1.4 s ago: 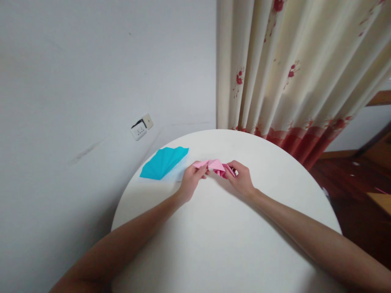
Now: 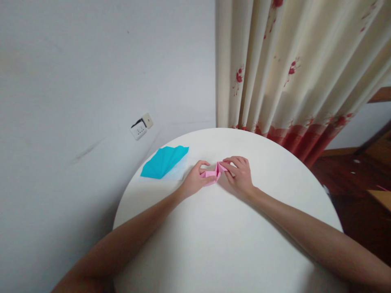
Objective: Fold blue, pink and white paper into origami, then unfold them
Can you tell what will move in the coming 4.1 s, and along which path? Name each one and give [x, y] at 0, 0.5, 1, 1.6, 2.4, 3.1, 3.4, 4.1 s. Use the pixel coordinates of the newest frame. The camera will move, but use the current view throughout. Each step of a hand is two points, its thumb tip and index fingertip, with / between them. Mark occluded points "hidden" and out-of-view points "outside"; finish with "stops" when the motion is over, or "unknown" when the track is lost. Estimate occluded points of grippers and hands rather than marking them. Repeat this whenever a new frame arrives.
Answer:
pink origami paper: [217, 173] [213, 174] [212, 174] [213, 177] [215, 174] [214, 169] [214, 168] [212, 164]
left hand: [216, 178]/[210, 168] [212, 174]/[210, 176] [209, 171]/[206, 174] [211, 173]/[208, 177] [212, 178]/[215, 179] [209, 173]/[213, 175] [209, 173]/[213, 175] [205, 166]/[203, 164]
right hand: [225, 169]/[220, 165] [224, 172]/[215, 166] [220, 177]/[216, 177] [223, 175]/[217, 176] [218, 173]/[217, 170] [220, 168]/[224, 175] [219, 168]/[222, 174] [221, 175]/[218, 174]

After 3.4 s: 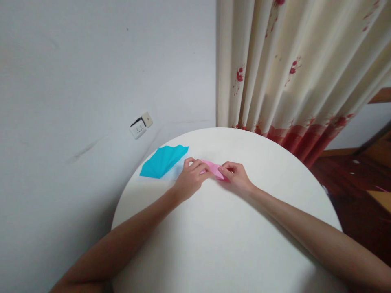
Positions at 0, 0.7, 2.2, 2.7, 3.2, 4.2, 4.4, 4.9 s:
pink origami paper: [213, 168] [213, 164] [213, 173] [216, 169] [218, 168] [220, 170] [212, 173] [158, 143]
left hand: [208, 173]/[213, 175] [205, 166]/[202, 164] [201, 164]/[204, 161] [209, 170]/[208, 170] [205, 166]/[206, 168] [201, 164]/[205, 162] [199, 168]/[202, 162] [149, 145]/[155, 138]
right hand: [219, 168]/[222, 175] [221, 175]/[217, 175] [219, 172]/[219, 165] [225, 168]/[222, 167] [229, 165]/[228, 169] [232, 158]/[231, 161] [228, 158]/[227, 163] [198, 146]/[199, 141]

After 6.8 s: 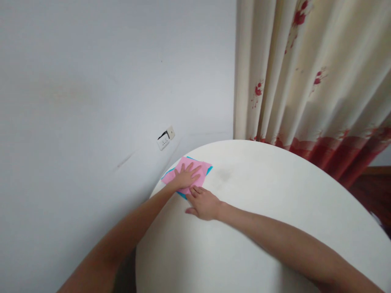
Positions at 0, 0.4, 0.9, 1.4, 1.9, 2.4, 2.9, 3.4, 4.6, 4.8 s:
pink origami paper: [188, 174] [188, 174] [187, 168] [187, 163] stops
left hand: [198, 175]/[201, 168] [198, 174]/[201, 167] [197, 169]/[197, 161] [204, 156]/[203, 151] [235, 178]/[235, 169] [232, 180]/[234, 173] [231, 181]/[233, 174] [231, 181]/[234, 175] [204, 167]/[204, 161] [201, 169]/[198, 161]
right hand: [185, 211]/[187, 194] [188, 209]/[190, 194] [204, 195]/[203, 185] [253, 178]/[252, 172] [251, 175]/[250, 168] [253, 179]/[251, 175] stops

